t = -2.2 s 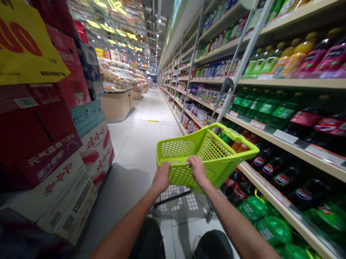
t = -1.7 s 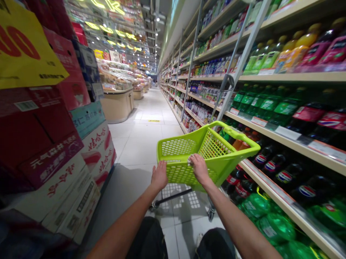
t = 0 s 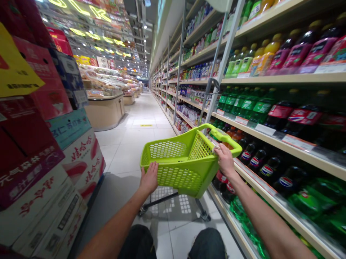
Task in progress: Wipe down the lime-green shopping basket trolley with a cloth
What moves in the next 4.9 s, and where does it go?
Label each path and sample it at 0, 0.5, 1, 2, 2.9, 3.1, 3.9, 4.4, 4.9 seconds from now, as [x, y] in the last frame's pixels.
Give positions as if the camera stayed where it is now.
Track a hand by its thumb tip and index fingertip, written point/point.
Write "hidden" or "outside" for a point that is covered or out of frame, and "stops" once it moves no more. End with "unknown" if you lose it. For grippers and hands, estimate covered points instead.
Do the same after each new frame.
lime-green shopping basket trolley: [185, 160] [185, 161] [184, 158] [179, 156] [182, 156] stops
crumpled whitish cloth: [217, 147] [228, 148] [214, 147] [172, 170] [175, 178] [186, 179] [176, 177] [171, 186] [181, 192]
left hand: [153, 179]/[157, 164] [152, 178]/[157, 164] [155, 176]/[159, 163] [162, 193]/[165, 175] [162, 187]/[165, 175] [161, 188]/[165, 175] [159, 189]/[163, 174] [154, 188]/[163, 174] [163, 184]/[171, 174]
right hand: [217, 155]/[211, 151] [226, 155]/[220, 150] [216, 154]/[210, 150] [179, 175]/[171, 170] [180, 188]/[173, 183] [189, 187]/[181, 182] [180, 185]/[172, 181] [168, 197]/[163, 196] [182, 197]/[176, 197]

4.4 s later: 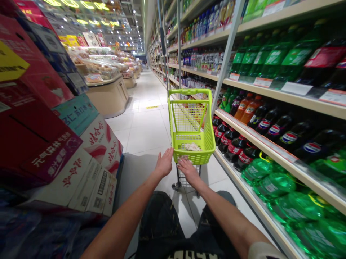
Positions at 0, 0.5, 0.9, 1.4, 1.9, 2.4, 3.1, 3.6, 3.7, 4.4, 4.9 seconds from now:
crumpled whitish cloth: [182, 160] [193, 164] [199, 164] [204, 161] [205, 164] [191, 149] [203, 146] [202, 147] [191, 149] [208, 147] [208, 146]
left hand: [167, 162]/[173, 150] [175, 158]/[181, 149] [179, 160]/[185, 150] [179, 162]/[185, 150] [179, 162]/[185, 150] [179, 161]/[183, 149] [175, 162]/[179, 150] stops
right hand: [181, 169]/[176, 168] [194, 168]/[188, 168] [201, 169]/[194, 168] [209, 169]/[201, 162] [210, 169]/[204, 160] [200, 159]/[191, 154] [206, 156]/[198, 150] [205, 156]/[197, 150] [198, 158]/[190, 153] [211, 152]/[205, 145] [210, 155]/[203, 149]

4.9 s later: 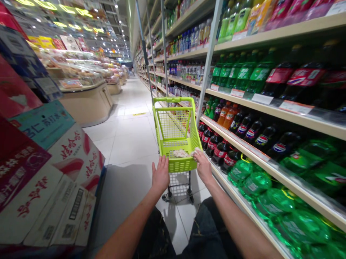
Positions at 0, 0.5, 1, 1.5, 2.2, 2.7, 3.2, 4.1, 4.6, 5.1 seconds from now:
lime-green shopping basket trolley: [176, 140] [176, 141] [177, 141] [177, 141] [176, 141] [176, 141] [177, 139] [163, 143] [158, 149] [158, 151]
crumpled whitish cloth: [194, 153] [193, 152] [190, 153] [190, 153] [185, 156] [170, 154] [175, 158] [177, 154] [161, 153] [139, 153]
left hand: [163, 173]/[167, 159] [164, 173]/[168, 159] [164, 173]/[169, 159] [164, 173]/[169, 159] [166, 160]/[171, 156] [167, 160]/[173, 157] [175, 161]/[178, 162] [174, 157]/[178, 153] [158, 156]/[163, 151] [136, 153]/[142, 149]
right hand: [197, 161]/[190, 156] [196, 161]/[188, 155] [193, 161]/[186, 155] [194, 161]/[187, 153] [185, 160]/[186, 151] [190, 159]/[190, 150] [191, 160]/[190, 153] [188, 162]/[186, 157] [186, 157]/[184, 153] [186, 157]/[184, 154]

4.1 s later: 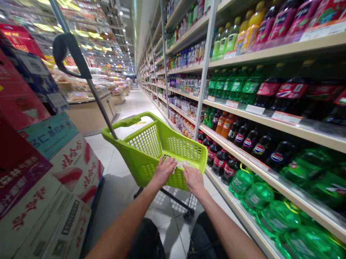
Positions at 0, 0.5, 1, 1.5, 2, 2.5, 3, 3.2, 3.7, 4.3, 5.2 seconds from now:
lime-green shopping basket trolley: [161, 153] [155, 159] [155, 161] [156, 160] [158, 161] [159, 164] [159, 165] [159, 166] [158, 163] [157, 162] [157, 165]
crumpled whitish cloth: [174, 163] [158, 162] [137, 162] [146, 160] [155, 164] [154, 163] [151, 160] [144, 159] [155, 163] [170, 167] [167, 166]
left hand: [172, 166]/[175, 163] [155, 165]/[160, 161] [134, 163]/[140, 158] [141, 164]/[148, 158] [149, 164]/[154, 159] [147, 165]/[153, 161] [148, 165]/[153, 159] [143, 162]/[148, 156] [150, 164]/[156, 159] [165, 166]/[170, 164] [163, 170]/[164, 158]
right hand: [185, 171]/[183, 167] [183, 167]/[181, 163] [183, 167]/[182, 164] [186, 167]/[184, 165] [189, 167]/[186, 165] [190, 169]/[187, 167] [191, 170]/[188, 168] [191, 170]/[188, 169] [189, 169]/[186, 168] [190, 170]/[187, 168] [166, 173]/[167, 160]

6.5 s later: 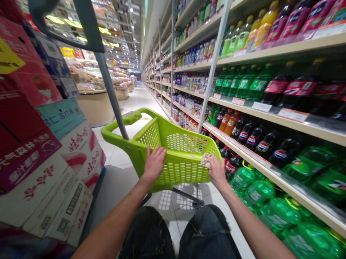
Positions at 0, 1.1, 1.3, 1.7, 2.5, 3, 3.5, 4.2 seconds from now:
crumpled whitish cloth: [207, 161] [221, 157] [196, 161] [208, 161] [196, 160] [192, 163] [195, 157] [207, 155]
left hand: [163, 156]/[169, 150] [169, 156]/[171, 149] [170, 156]/[171, 149] [172, 156]/[172, 148] [187, 164]/[190, 157] [187, 168]/[192, 168] [165, 154]/[166, 145] [170, 155]/[171, 146]
right hand: [210, 167]/[202, 156] [220, 167]/[216, 156] [204, 168]/[196, 156] [214, 168]/[208, 156] [201, 161]/[196, 153] [193, 170]/[191, 156] [202, 165]/[195, 154] [213, 161]/[207, 152]

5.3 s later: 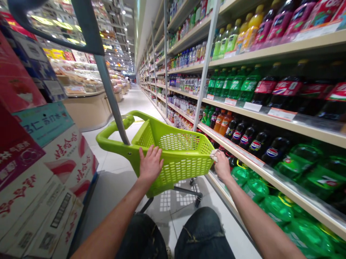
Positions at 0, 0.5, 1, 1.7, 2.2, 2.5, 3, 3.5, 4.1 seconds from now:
crumpled whitish cloth: hidden [209, 154] [203, 153] [200, 153] [200, 153] [182, 155] [169, 154] [124, 144] [73, 71]
left hand: [162, 158]/[162, 150] [162, 159]/[163, 150] [161, 159]/[162, 150] [161, 158]/[163, 150] [160, 158]/[161, 150] [158, 159]/[160, 150] [143, 158]/[146, 147] [112, 155]/[121, 141] [108, 156]/[120, 141]

